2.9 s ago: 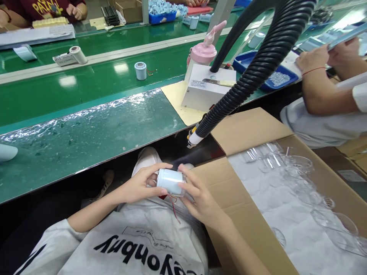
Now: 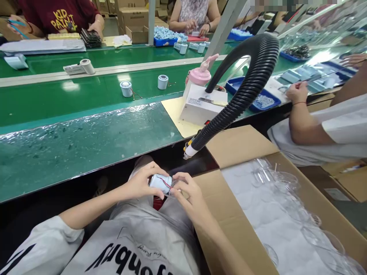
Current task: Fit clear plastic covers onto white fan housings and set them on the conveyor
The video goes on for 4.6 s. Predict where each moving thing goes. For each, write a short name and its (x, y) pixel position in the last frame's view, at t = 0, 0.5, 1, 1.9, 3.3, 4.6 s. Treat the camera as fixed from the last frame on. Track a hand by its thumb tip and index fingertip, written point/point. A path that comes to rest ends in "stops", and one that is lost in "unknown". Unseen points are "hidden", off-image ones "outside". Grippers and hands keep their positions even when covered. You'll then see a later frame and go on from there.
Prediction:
pale blue-white fan housing: (161, 184) (167, 185) (169, 192) (169, 195) (168, 81) (168, 81)
clear plastic cover: (178, 189) (179, 189) (180, 195) (180, 197) (167, 86) (167, 86)
left hand: (167, 198)/(169, 177) (168, 197)/(172, 174) (167, 213)/(178, 179) (163, 212)/(178, 182) (159, 170)/(162, 171) unknown
right hand: (171, 189)/(172, 195) (173, 199)/(172, 187) (177, 205)/(176, 187) (183, 189)/(177, 187) outside (211, 201)/(210, 189)

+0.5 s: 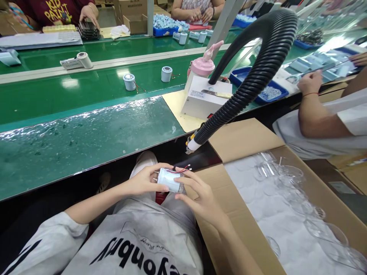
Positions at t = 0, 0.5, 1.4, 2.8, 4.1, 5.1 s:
pale blue-white fan housing: (169, 180) (171, 187) (172, 190) (169, 71) stops
clear plastic cover: (182, 184) (183, 189) (183, 192) (168, 76) stops
pale blue-white fan housing: hidden hidden hidden (158, 170) hidden (165, 181)
clear plastic cover: hidden hidden hidden hidden (216, 192) (178, 184)
left hand: (170, 192)/(174, 169) (169, 207)/(181, 174) (166, 207)/(180, 176) (161, 165)/(164, 166) unknown
right hand: (175, 193)/(174, 181) (179, 199)/(179, 182) (185, 184)/(179, 182) outside (213, 195)/(212, 183) (172, 188)/(171, 186)

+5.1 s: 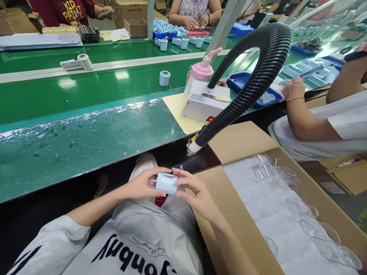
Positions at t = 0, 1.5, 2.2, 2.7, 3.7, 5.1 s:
pale blue-white fan housing: (166, 183) (169, 196) (168, 191) (178, 170) (173, 186) (169, 202)
clear plastic cover: (180, 186) (180, 199) (178, 193) (187, 180) (189, 191) (193, 208)
left hand: (167, 197)/(173, 173) (163, 215)/(179, 183) (166, 206)/(173, 178) (180, 175)/(181, 157) (167, 197)/(174, 182) (164, 216)/(179, 211)
right hand: (174, 189)/(173, 188) (184, 184)/(177, 192) (175, 213)/(176, 181) (177, 184)/(187, 173) (184, 200)/(191, 185) (192, 225)/(197, 198)

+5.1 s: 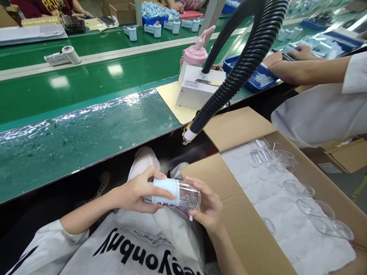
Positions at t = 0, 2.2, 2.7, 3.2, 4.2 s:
clear plastic cover: (189, 196) hidden hidden (155, 183) (170, 180)
pale blue-white fan housing: hidden hidden hidden (81, 154) (154, 181)
left hand: (162, 206)/(175, 199) (70, 232)/(77, 231) unknown

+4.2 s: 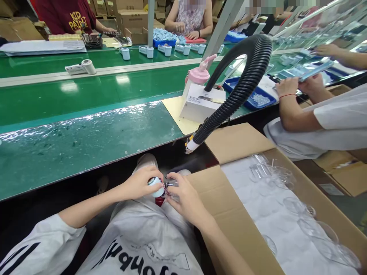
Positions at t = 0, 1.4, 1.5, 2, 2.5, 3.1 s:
clear plastic cover: (172, 187) (181, 193) stops
pale blue-white fan housing: (157, 186) (168, 192) (168, 192) (167, 194) (168, 196) (169, 193)
left hand: (164, 186)/(164, 185) (165, 209)/(177, 179) (165, 210)/(177, 180) (163, 211)/(176, 181) (164, 210)/(177, 184) (166, 210)/(175, 178)
right hand: (168, 195)/(165, 194) (175, 202)/(174, 183) (176, 201)/(175, 183) (179, 188)/(174, 187) (180, 179)/(168, 199) (175, 207)/(174, 186)

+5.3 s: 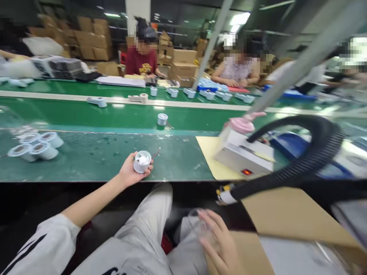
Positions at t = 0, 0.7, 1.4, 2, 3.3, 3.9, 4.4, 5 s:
pale blue-white fan housing: (142, 161) (183, 220) (187, 227) (189, 234) (199, 225) (199, 239) (198, 244) (197, 240)
clear plastic cover: (205, 231) (204, 237) (203, 243) (206, 246) (213, 238) (211, 250) (212, 256) (209, 251)
left hand: (144, 150)/(151, 160) (184, 243)/(190, 215) (185, 240)/(191, 215) (181, 257)/(199, 223) (191, 240)/(205, 213) (189, 257)/(213, 230) (188, 262)/(214, 235) (192, 259)/(205, 229)
right hand: (201, 231)/(196, 212) (198, 231)/(194, 243) (192, 250)/(192, 229) (200, 254)/(200, 231) (203, 245)/(208, 227) (219, 252)/(209, 236) (220, 238)/(202, 241) (225, 266)/(200, 228)

